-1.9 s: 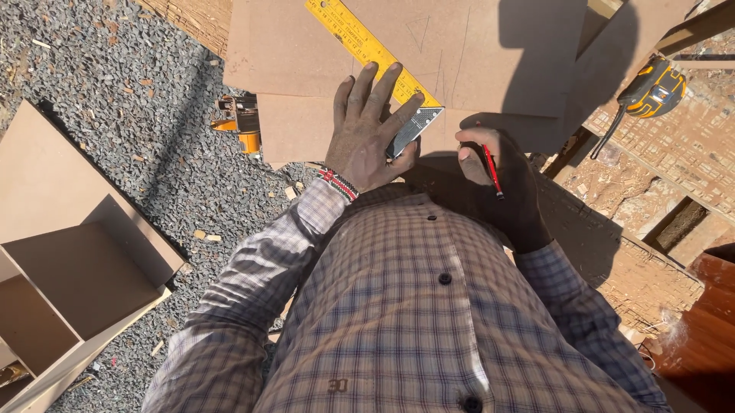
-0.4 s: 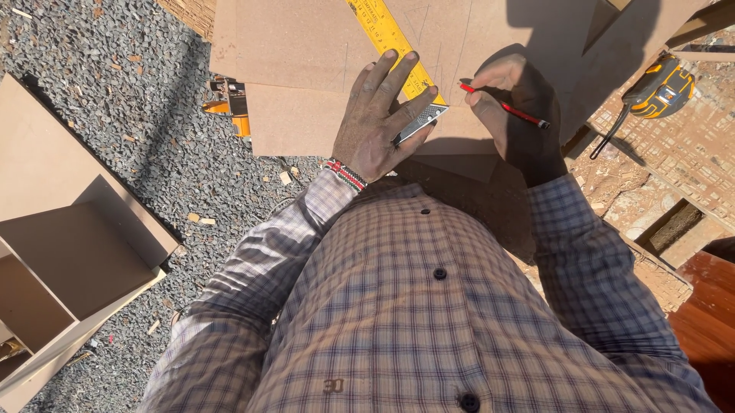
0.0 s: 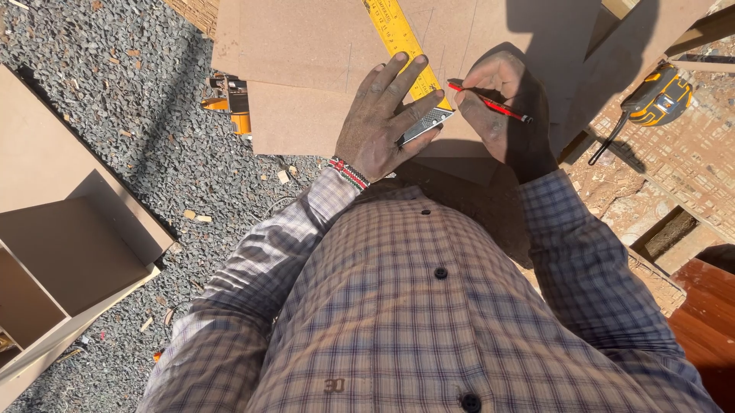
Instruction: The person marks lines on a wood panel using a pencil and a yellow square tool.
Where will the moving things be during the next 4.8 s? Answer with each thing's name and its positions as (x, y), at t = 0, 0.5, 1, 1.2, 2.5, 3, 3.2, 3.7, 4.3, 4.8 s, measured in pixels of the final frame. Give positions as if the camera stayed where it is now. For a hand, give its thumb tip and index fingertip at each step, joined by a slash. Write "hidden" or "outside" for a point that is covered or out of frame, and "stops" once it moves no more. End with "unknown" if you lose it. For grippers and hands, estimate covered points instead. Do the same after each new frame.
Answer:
yellow try square: (408, 55) (404, 56) (405, 57) (407, 59) (404, 56) (347, 54) (286, 68) (258, 53) (370, 68) (369, 55)
red pencil: (489, 102) (493, 99) (484, 95) (484, 95) (534, 96) (533, 107) (539, 104) (449, 64) (394, 73) (397, 61)
left hand: (439, 130)/(441, 95) (442, 126)/(425, 85) (441, 126)/(428, 87) (442, 125)/(429, 88) (442, 124)/(429, 87) (391, 129)/(374, 106) (341, 133)/(315, 110) (205, 113)/(233, 116) (330, 115)/(350, 129) (312, 112)/(316, 66)
right hand: (455, 88)/(467, 87) (464, 85)/(471, 86) (454, 85)/(456, 84) (457, 85)/(458, 81) (509, 103)/(506, 110) (505, 104)/(503, 105) (526, 79)/(501, 71) (391, 81)/(416, 28) (356, 94)/(368, 52) (348, 83)/(377, 37)

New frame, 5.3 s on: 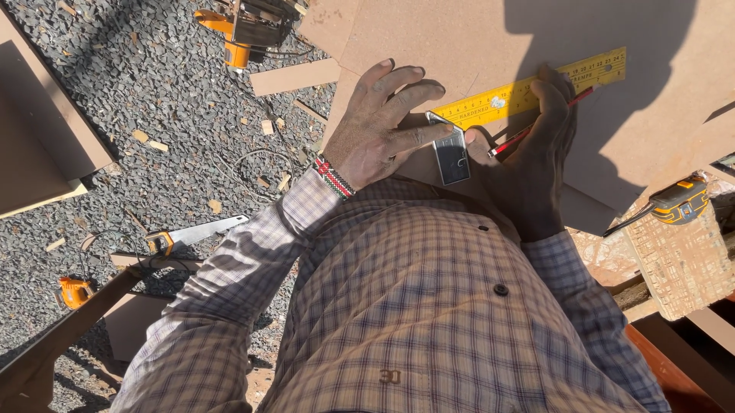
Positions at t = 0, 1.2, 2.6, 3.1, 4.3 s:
yellow try square: (506, 102) (509, 98) (505, 97) (509, 96) (497, 144)
red pencil: (541, 122) (550, 97) (472, 99) (491, 92) (529, 187)
left hand: (433, 126)/(453, 126) (435, 126)/(455, 124) (437, 128)/(449, 126) (434, 127)/(453, 128) (439, 178)/(474, 147)
right hand: (475, 129)/(532, 87) (537, 78)/(500, 88) (438, 94)/(439, 120) (459, 85)/(452, 118) (500, 181)/(528, 152)

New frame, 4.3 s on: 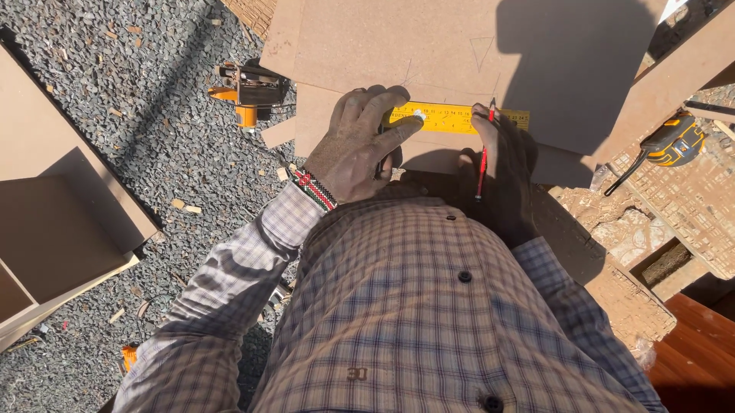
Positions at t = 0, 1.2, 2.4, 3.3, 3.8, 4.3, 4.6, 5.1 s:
yellow try square: (441, 118) (436, 102) (440, 100) (431, 104) stops
red pencil: (485, 151) (539, 129) (557, 116) (535, 89) (530, 95) (526, 101) (471, 91) (491, 85)
left hand: (397, 160)/(417, 124) (389, 118)/(416, 103) (390, 110)/(418, 97) (387, 115)/(414, 102) (387, 116)/(415, 102) (386, 116)/(411, 103) stops
right hand: (457, 154)/(473, 120) (505, 131)/(532, 96) (535, 105)/(524, 77) (505, 94)/(500, 107) (500, 100)/(494, 114) (499, 100)/(493, 110) (446, 91)/(440, 96) (460, 91)/(454, 98)

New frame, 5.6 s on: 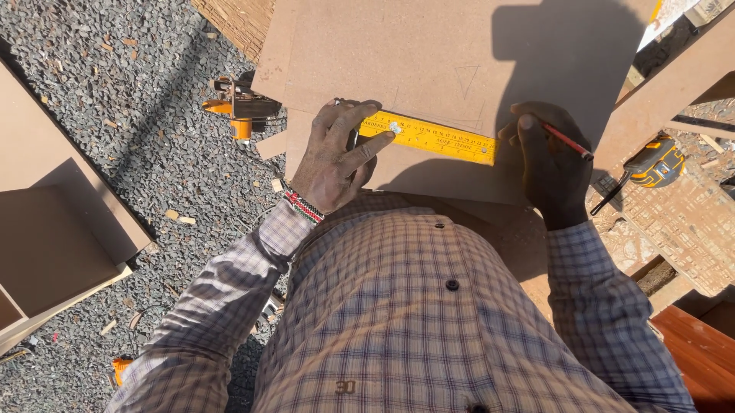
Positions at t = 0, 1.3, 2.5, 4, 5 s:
yellow try square: (413, 134) (405, 194) (408, 183) (406, 183) (410, 195)
red pencil: (554, 133) (518, 152) (517, 174) (484, 176) (534, 175)
left hand: (370, 147)/(394, 133) (360, 212)/(382, 196) (361, 201)/(387, 186) (365, 200)/(387, 184) (365, 212)/(389, 198)
right hand: (529, 117)/(512, 113) (495, 144)/(499, 124) (488, 177)/(483, 170) (456, 177)/(452, 172) (498, 172)/(496, 166)

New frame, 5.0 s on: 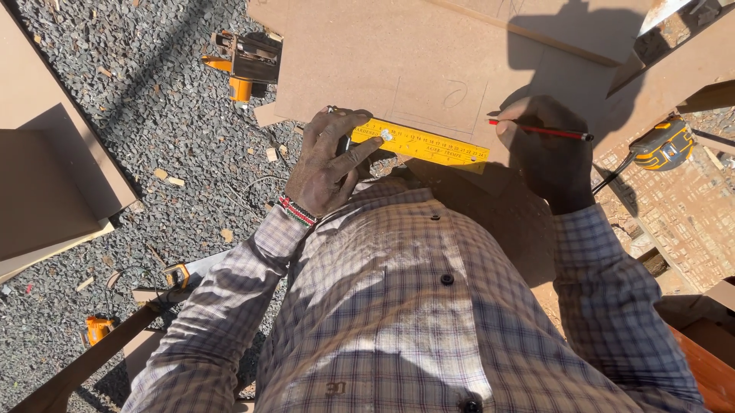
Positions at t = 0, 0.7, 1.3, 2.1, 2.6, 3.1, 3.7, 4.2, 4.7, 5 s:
yellow try square: (405, 142) (429, 142) (435, 116) (430, 109) (425, 108) (424, 106) (421, 104) (423, 104) (347, 136) (411, 105)
red pencil: (540, 130) (503, 136) (495, 103) (449, 103) (415, 78) (410, 81) (381, 104) (418, 76) (594, 157) (537, 196)
left hand: (357, 157)/(383, 141) (388, 188)/(400, 164) (392, 147)/(399, 152) (386, 142)/(394, 149) (381, 141)/(388, 149) (381, 140)/(383, 154) (380, 140)/(379, 158) (380, 139)/(378, 158) (323, 167)/(310, 146) (441, 190)/(454, 149)
right hand: (502, 125)/(500, 118) (474, 150)/(475, 120) (491, 114)/(465, 88) (414, 87)/(401, 83) (389, 96)/(391, 105) (389, 96)/(389, 110) (366, 126)/(364, 132) (393, 92)/(393, 104) (569, 140)/(557, 134) (516, 182)/(500, 172)

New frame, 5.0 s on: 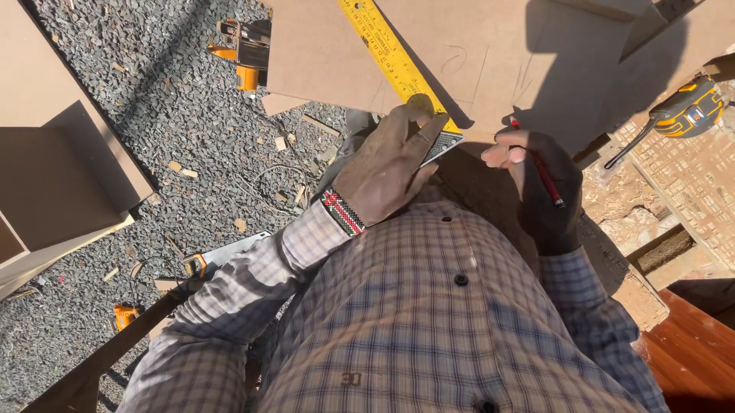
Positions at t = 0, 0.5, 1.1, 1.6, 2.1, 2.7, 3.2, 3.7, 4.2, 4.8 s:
yellow try square: (402, 71) (431, 78) (436, 72) (440, 67) (441, 69) (410, 66) (381, 41) outside outside outside
red pencil: (537, 163) (503, 162) (536, 136) (525, 114) (538, 110) (554, 108) (544, 92) (534, 15) outside (550, 126)
wood panel marked 2: (436, 60) (436, 60) (436, 60) (436, 60) (436, 60) (441, 59) (440, 36) outside outside outside
wood panel with slanted edge: hidden hidden hidden hidden hidden hidden (439, 23) (439, 23) (439, 23) (402, 16)
left hand: (437, 162)/(449, 116) (456, 162)/(477, 118) (470, 145)/(480, 121) (463, 135)/(488, 122) (464, 134)/(485, 121) (447, 149)/(455, 124) (398, 111)/(392, 74) (380, 15)/outside outside outside
right hand: (515, 148)/(498, 139) (481, 145)/(490, 137) (512, 121)/(518, 108) (500, 104)/(496, 107) (515, 120)/(502, 127) (528, 104)/(512, 88) (493, 102)/(526, 67) (484, 23)/outside outside (527, 104)/(556, 105)

